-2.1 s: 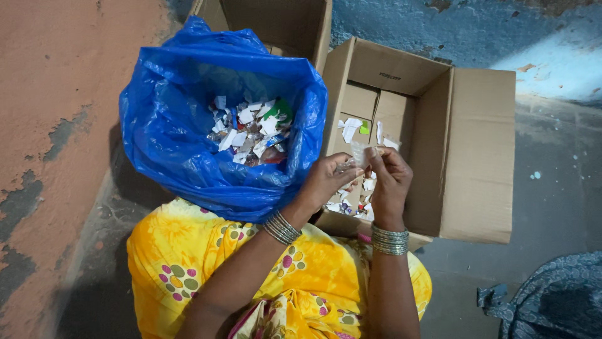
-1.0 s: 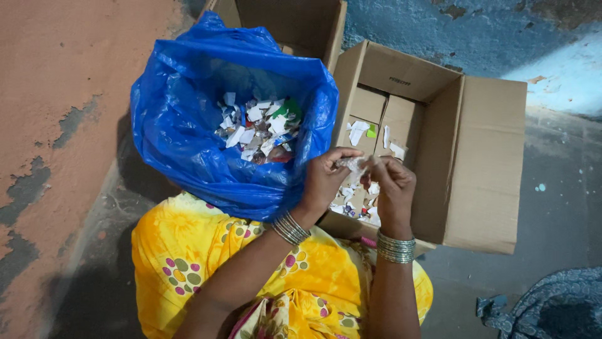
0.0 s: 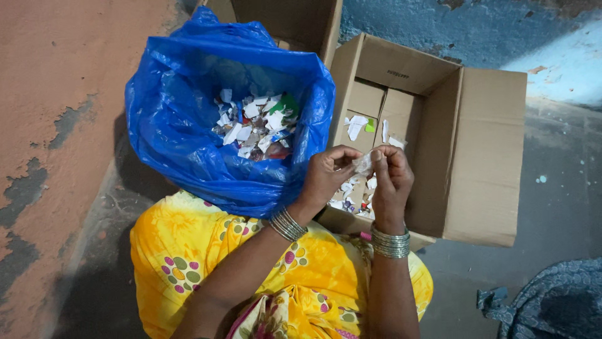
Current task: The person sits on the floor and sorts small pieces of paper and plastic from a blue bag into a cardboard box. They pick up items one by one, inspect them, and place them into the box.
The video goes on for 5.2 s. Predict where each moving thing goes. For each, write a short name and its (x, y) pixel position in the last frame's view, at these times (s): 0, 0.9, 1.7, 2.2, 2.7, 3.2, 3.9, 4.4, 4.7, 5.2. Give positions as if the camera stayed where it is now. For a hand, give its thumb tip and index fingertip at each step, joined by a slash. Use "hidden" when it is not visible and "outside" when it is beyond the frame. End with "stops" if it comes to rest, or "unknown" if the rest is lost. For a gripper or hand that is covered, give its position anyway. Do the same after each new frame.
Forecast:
small white paper scrap: hidden hidden (360, 171) (361, 163) (360, 169) (356, 156) hidden hidden hidden hidden
long torn white paper piece: hidden hidden hidden hidden hidden hidden (372, 167) (376, 162) (368, 171) (353, 160)
left hand: (358, 165)/(360, 157) (304, 117)/(290, 95) (351, 173)/(362, 159) (355, 166)/(352, 163) (355, 164)/(356, 165) (347, 153)/(347, 150) (305, 119)/(294, 102) (342, 148)/(338, 143) (366, 172)/(366, 153) (349, 160)/(350, 145)
right hand: (377, 153)/(374, 155) (353, 186)/(351, 180) (371, 173)/(366, 164) (381, 157)/(363, 159) (375, 156)/(371, 153) (372, 157)/(373, 151) (373, 176)/(372, 160) (379, 157)/(380, 151) (372, 166)/(373, 148) (373, 163)/(378, 147)

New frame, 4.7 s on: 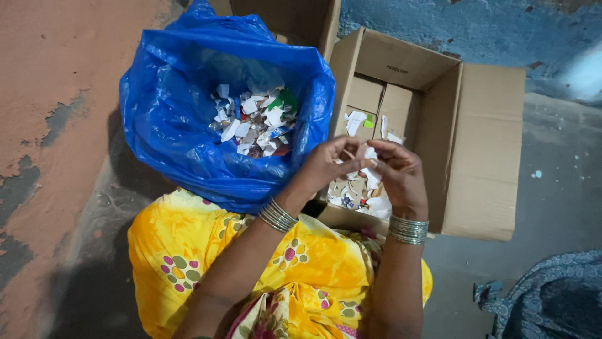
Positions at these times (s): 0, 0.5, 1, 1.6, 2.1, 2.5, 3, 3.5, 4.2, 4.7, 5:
long torn white paper piece: (370, 165) (355, 155) (352, 152) (328, 126) (279, 103) (274, 140) stops
brown cardboard scrap: hidden hidden hidden (394, 180) (378, 167) (363, 156) (361, 146) (335, 146) (298, 129) (273, 117) (273, 117)
small bubble wrap piece: hidden hidden hidden hidden hidden hidden hidden hidden (380, 206) (355, 152) (343, 145)
left hand: (367, 166)/(367, 146) (349, 154)/(351, 139) (341, 148)/(339, 128) (313, 125)/(309, 108) (295, 112)/(284, 93) (334, 139)/(326, 123) (348, 155)/(347, 150) (334, 144)/(330, 138) (297, 109)/(279, 87) (349, 150)/(342, 144) (338, 140)/(330, 144)
right hand: (373, 160)/(374, 142) (374, 157)/(379, 141) (375, 152)/(381, 140) (405, 154)/(408, 144) (378, 182)/(395, 176) (371, 153)/(370, 150) (375, 147)/(373, 151) (355, 158)/(349, 156) (391, 193)/(388, 192) (366, 162)/(361, 162) (377, 158)/(370, 159)

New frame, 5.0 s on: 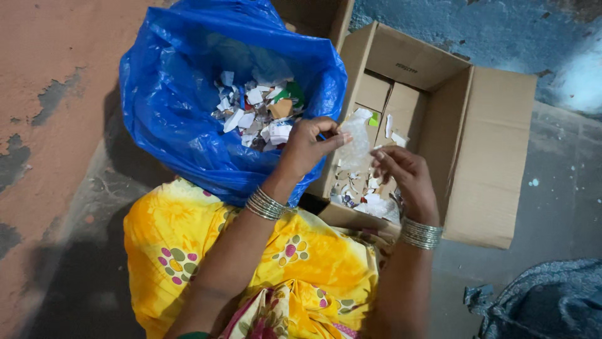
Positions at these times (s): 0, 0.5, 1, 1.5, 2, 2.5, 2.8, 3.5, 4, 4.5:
small bubble wrap piece: (354, 144) (315, 100) hidden hidden hidden hidden hidden hidden hidden hidden
larger bubble wrap piece: hidden hidden (353, 195) (362, 164) (363, 155) (363, 167) (364, 168) (363, 172) stops
left hand: (349, 139)/(340, 142) (312, 102)/(309, 101) (302, 98)/(289, 77) (358, 157)/(356, 132) (363, 153)/(362, 132) (363, 152)/(362, 152) (367, 153)/(363, 152) (363, 152)/(364, 146) stops
right hand: (383, 159)/(376, 159) (386, 212)/(382, 203) (366, 198)/(362, 192) (386, 169)/(388, 153) (379, 165)/(382, 149) (387, 158)/(388, 154) (387, 158)/(388, 154) (381, 159)/(381, 153) (375, 157)/(373, 154) (376, 154)/(375, 151)

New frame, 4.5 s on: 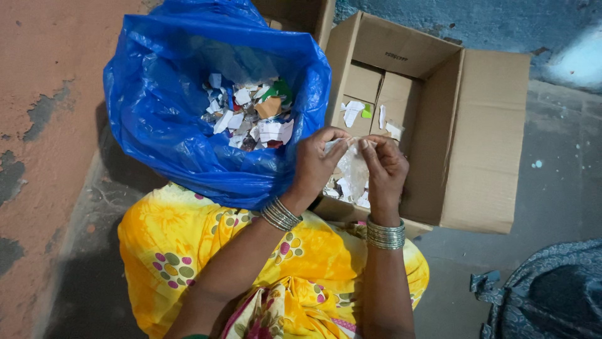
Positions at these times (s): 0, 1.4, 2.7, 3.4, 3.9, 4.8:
left hand: (349, 141)/(347, 137) (348, 139)/(344, 138) (348, 144)/(349, 138) (351, 144)/(348, 142) (353, 149)/(353, 153) (358, 148)/(355, 146)
right hand: (364, 144)/(362, 141) (358, 146)/(356, 143) (361, 143)/(361, 142) (360, 147)/(358, 142) (361, 148)/(362, 139) (377, 143)/(367, 143)

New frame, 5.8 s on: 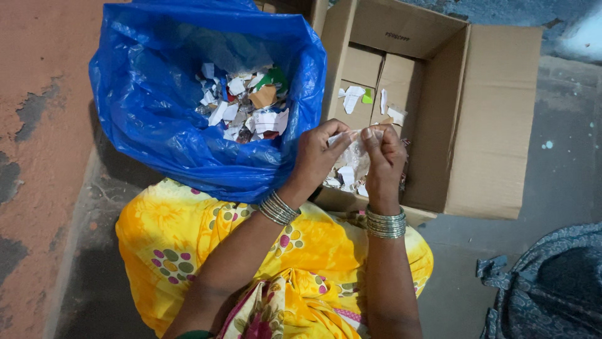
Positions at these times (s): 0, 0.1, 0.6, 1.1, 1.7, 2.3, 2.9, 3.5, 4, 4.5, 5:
larger bubble wrap piece: (354, 151) (352, 151) (353, 148) (354, 153) (319, 99) (233, 68) stops
white printed paper scrap: hidden hidden hidden hidden hidden hidden hidden (370, 140) (363, 142) (386, 132) (363, 135)
left hand: (354, 135)/(347, 134) (354, 135)/(347, 135) (350, 131)/(349, 132) (348, 133)/(344, 135) (290, 96)/(293, 96) (284, 92)/(259, 62) (333, 126)/(336, 107) (359, 152)/(360, 137) (360, 151)/(362, 132) (360, 148)/(360, 136) (351, 134)/(352, 132)
right hand: (367, 134)/(366, 137) (366, 133)/(365, 139) (370, 132)/(369, 140) (367, 134)/(362, 135) (395, 126)/(385, 122) (344, 182)/(340, 178) (340, 167)/(342, 166) (384, 138)/(380, 134) (364, 149)/(366, 134) (395, 140)/(396, 123) (373, 148)/(376, 122)

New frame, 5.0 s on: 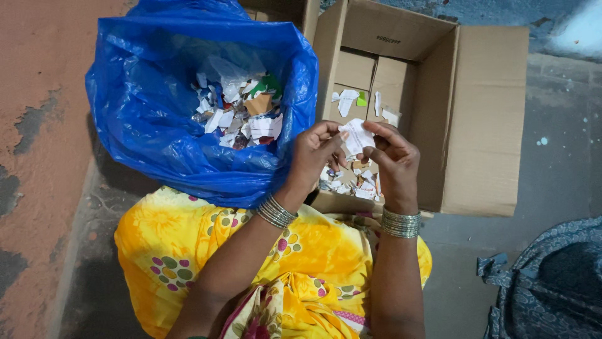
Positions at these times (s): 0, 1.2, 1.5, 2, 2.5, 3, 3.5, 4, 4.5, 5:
white printed paper scrap: (357, 137) (354, 150) (353, 149) (359, 136) (363, 132) (357, 130) (343, 132) (303, 107) hidden hidden
left hand: (345, 137)/(346, 135) (346, 139)/(350, 136) (346, 138)/(351, 135) (345, 136)/(348, 141) (342, 135)/(349, 142) (336, 131)/(342, 134) (331, 127)/(331, 129) (290, 105)/(290, 111) (244, 87)/(230, 71) (253, 86)/(247, 75)
right hand: (367, 149)/(369, 124) (366, 149)/(371, 142) (366, 148)/(369, 139) (366, 147)/(381, 128) (376, 141)/(380, 134) (364, 150)/(372, 128) (355, 151)/(360, 134) (355, 142)/(356, 127) (365, 128)/(364, 119) (342, 109)/(331, 94)

